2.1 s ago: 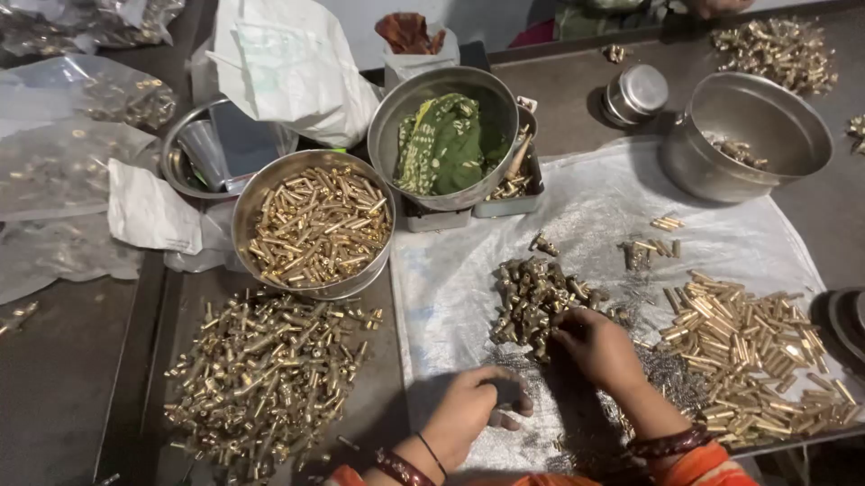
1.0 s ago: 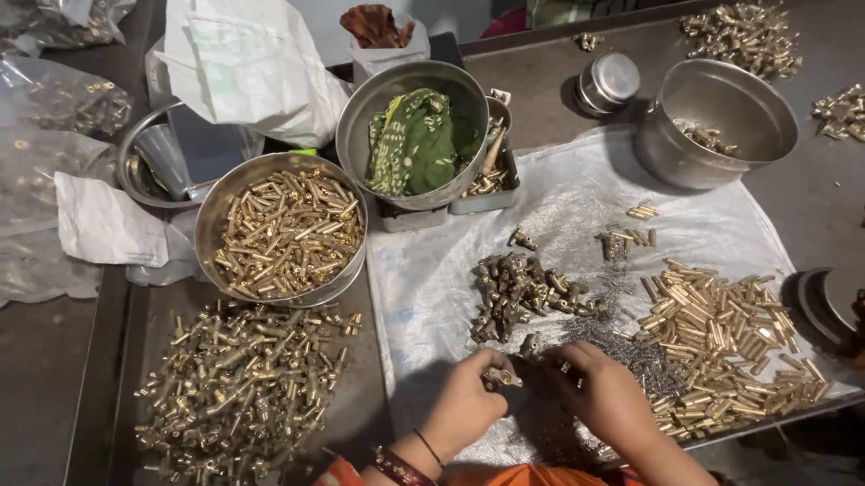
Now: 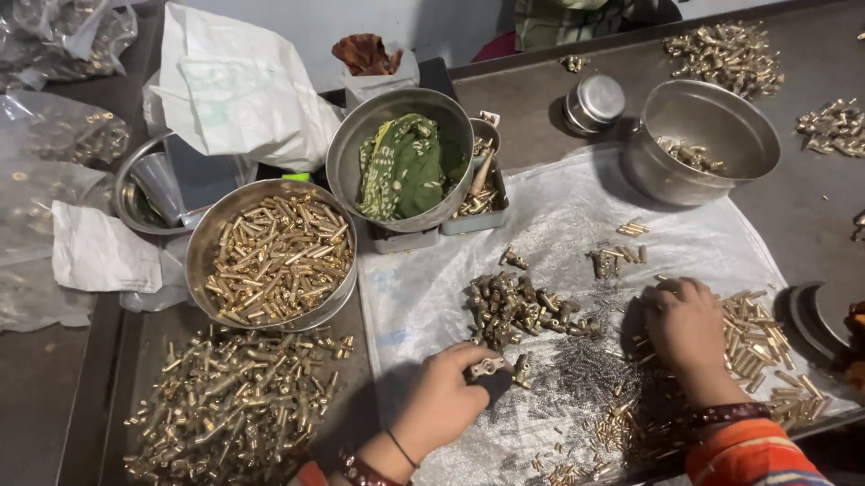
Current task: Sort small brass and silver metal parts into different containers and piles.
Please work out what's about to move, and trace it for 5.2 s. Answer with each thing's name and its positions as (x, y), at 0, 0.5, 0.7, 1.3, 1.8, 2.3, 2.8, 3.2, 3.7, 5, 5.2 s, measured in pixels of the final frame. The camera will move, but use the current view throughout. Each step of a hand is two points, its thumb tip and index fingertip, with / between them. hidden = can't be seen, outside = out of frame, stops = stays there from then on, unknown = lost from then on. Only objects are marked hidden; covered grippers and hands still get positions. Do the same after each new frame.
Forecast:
brass valve fitting: (487, 366) (510, 413) (496, 412) (497, 407) (503, 420) (475, 423) (468, 419) (461, 415) (461, 413) hidden hidden
left hand: (496, 382)/(497, 358) (513, 437)/(515, 424) (507, 431)/(510, 418) (493, 432)/(509, 417) (498, 450)/(513, 448) (484, 391)/(501, 408) (474, 388)/(492, 407) (462, 383)/(483, 409) (463, 369)/(486, 406) (478, 460)/(461, 467) (513, 461)/(502, 469)
right hand: (647, 306)/(649, 293) (656, 297)/(661, 287) (647, 299)/(652, 289) (529, 400)/(517, 389) (520, 424)/(502, 406) (620, 358)/(619, 332) (556, 432)/(551, 413) (546, 456)/(539, 435) (555, 458)/(548, 433) outside/(570, 468) outside/(554, 470)

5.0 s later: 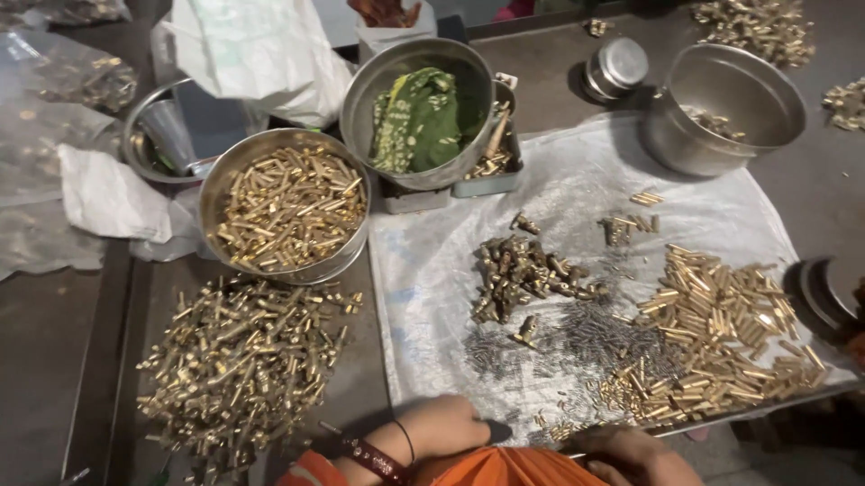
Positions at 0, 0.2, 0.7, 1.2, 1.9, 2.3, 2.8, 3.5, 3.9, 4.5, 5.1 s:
brass valve fitting: hidden hidden (494, 362) (501, 333) (465, 325) (465, 312) (511, 380) (508, 404) (511, 401) (502, 361) (519, 387)
clump of small silver springs: (608, 337) (608, 337) (608, 337) (580, 281) (541, 284) stops
left hand: (486, 431)/(469, 437) (520, 434)/(508, 442) (492, 346)/(508, 360) (498, 314)/(511, 335) (459, 306)/(472, 315) (464, 281)/(484, 311) (511, 335)/(532, 379) (506, 366)/(521, 377) (511, 369)/(523, 384) (499, 322)/(522, 343) (516, 361)/(534, 378)
right hand: (590, 466)/(575, 442) (576, 462)/(560, 443) (660, 409)/(674, 365) (553, 332)/(572, 286) (532, 447)/(521, 424) (634, 369)/(624, 344) (616, 371)/(600, 345) (537, 398)/(533, 377) (538, 397)/(535, 375) (528, 355)/(528, 335) (547, 384)/(548, 369)

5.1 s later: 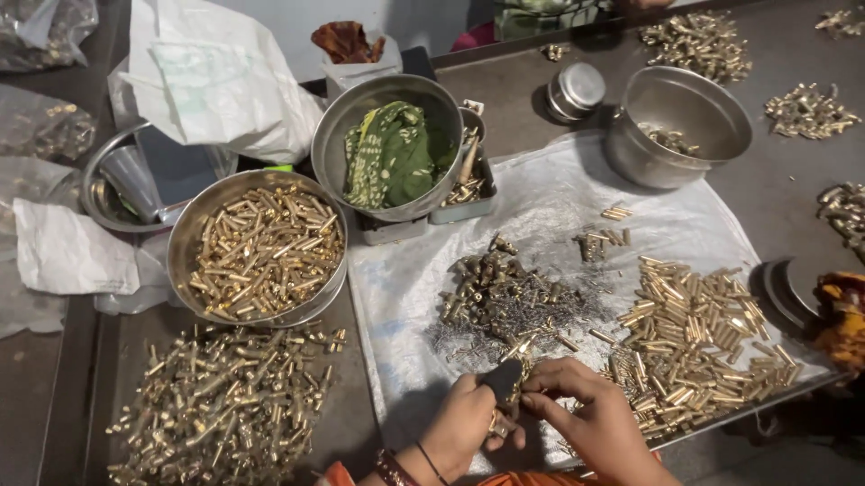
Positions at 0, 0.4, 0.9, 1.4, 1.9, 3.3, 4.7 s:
brass valve fitting: (507, 409) (495, 398) (487, 417) hidden hidden hidden hidden
brass valve fitting: hidden hidden hidden (568, 307) (481, 380) (496, 393) (514, 411)
left hand: (502, 383)/(521, 399) (488, 370)/(507, 387) (496, 374)/(508, 400) (489, 389)/(505, 389) (498, 392)/(507, 373) (502, 415)/(513, 395) (510, 432)/(521, 415)
right hand: (534, 404)/(533, 388) (527, 404)/(528, 388) (519, 408)/(519, 388) (563, 318)/(573, 291) (590, 366)/(596, 348) (559, 382)/(557, 355) (545, 395)/(540, 390)

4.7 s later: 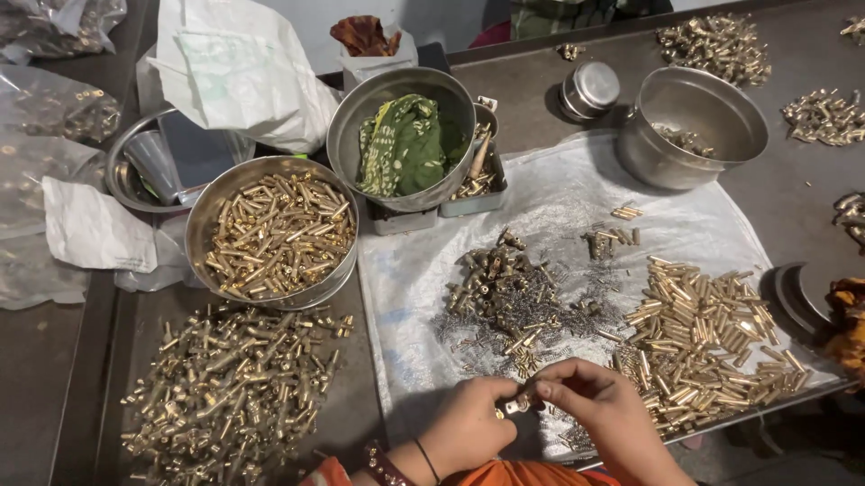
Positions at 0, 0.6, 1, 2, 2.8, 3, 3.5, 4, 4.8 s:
brass valve fitting: (515, 404) (498, 435) (488, 400) (474, 412) hidden hidden hidden hidden hidden
brass valve fitting: hidden hidden (595, 246) (595, 246) (595, 250) (595, 251) (502, 378) (513, 388) (512, 389)
left hand: (511, 424)/(522, 408) (520, 413)/(528, 427) (498, 372)/(512, 386) (478, 377)/(494, 389) (434, 352)/(451, 347) (479, 331)/(494, 334) (500, 411)/(522, 397) (514, 413)/(532, 401) (503, 416)/(520, 401)
right hand: (546, 389)/(542, 385) (531, 414)/(522, 390) (556, 385)/(543, 367) (496, 403)/(501, 390) (598, 252)/(604, 240) (593, 257)/(597, 249) (578, 368)/(573, 346) (545, 396)/(539, 360) (546, 396)/(540, 382)

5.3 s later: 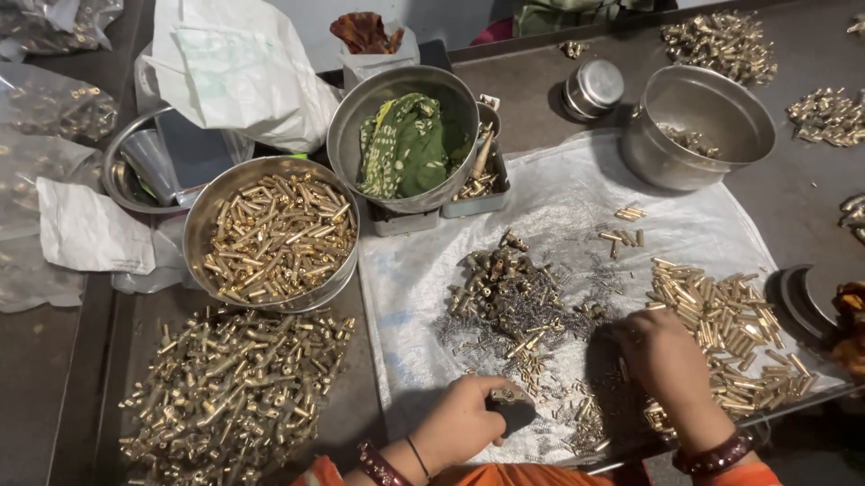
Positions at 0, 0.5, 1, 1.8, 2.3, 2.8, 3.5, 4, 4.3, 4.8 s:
brass valve fitting: (510, 397) (499, 382) (515, 405) (488, 393) (488, 394) (488, 406) hidden hidden hidden hidden
brass valve fitting: hidden hidden hidden hidden hidden hidden (511, 372) (497, 388) (502, 401) (482, 372)
left hand: (503, 423)/(525, 407) (494, 413)/(511, 402) (511, 434)/(525, 426) (495, 379)/(508, 399) (485, 362)/(504, 387) (486, 388)/(503, 388) (500, 410)/(510, 385) (491, 412)/(501, 380) (502, 422)/(515, 407) (497, 386)/(507, 377)
right hand: (619, 334)/(619, 320) (595, 339)/(594, 325) (536, 397)/(527, 397) (563, 387)/(562, 371) (517, 387)/(520, 375) (508, 402)/(512, 388) (545, 384)/(539, 351) (533, 377)/(536, 359) (514, 401)/(518, 388) (547, 353)/(541, 335)

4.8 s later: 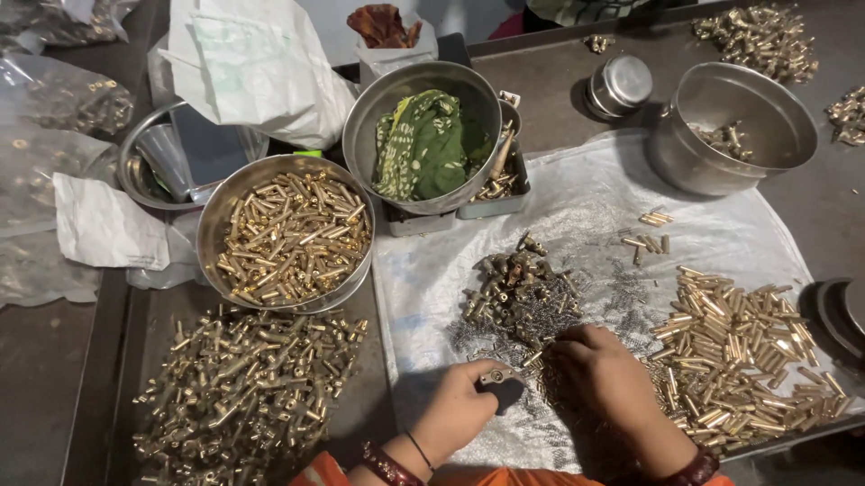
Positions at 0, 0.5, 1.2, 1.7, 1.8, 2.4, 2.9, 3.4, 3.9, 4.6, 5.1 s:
brass valve fitting: (496, 375) (504, 389) (519, 414) (491, 407) (492, 402) (489, 399) (492, 413) (492, 408) hidden hidden hidden
brass valve fitting: hidden hidden hidden hidden hidden hidden hidden hidden (548, 273) (511, 391) (512, 408)
left hand: (511, 390)/(521, 381) (500, 414)/(519, 391) (514, 440)/(531, 431) (489, 385)/(504, 409) (493, 374)/(505, 405) (486, 366)/(503, 405) (489, 380)/(503, 401) (496, 358)/(510, 420) (500, 382)/(513, 395) (513, 415)/(526, 405) (515, 432)/(530, 419)
right hand: (564, 358)/(557, 338) (566, 356)/(566, 334) (533, 405)/(539, 397) (569, 387)/(564, 370) (559, 396)/(552, 379) (548, 391)/(548, 377) (511, 415)/(513, 401) (556, 326)/(556, 321) (561, 271)/(561, 263) (565, 352)/(553, 336) (555, 356)/(561, 340)

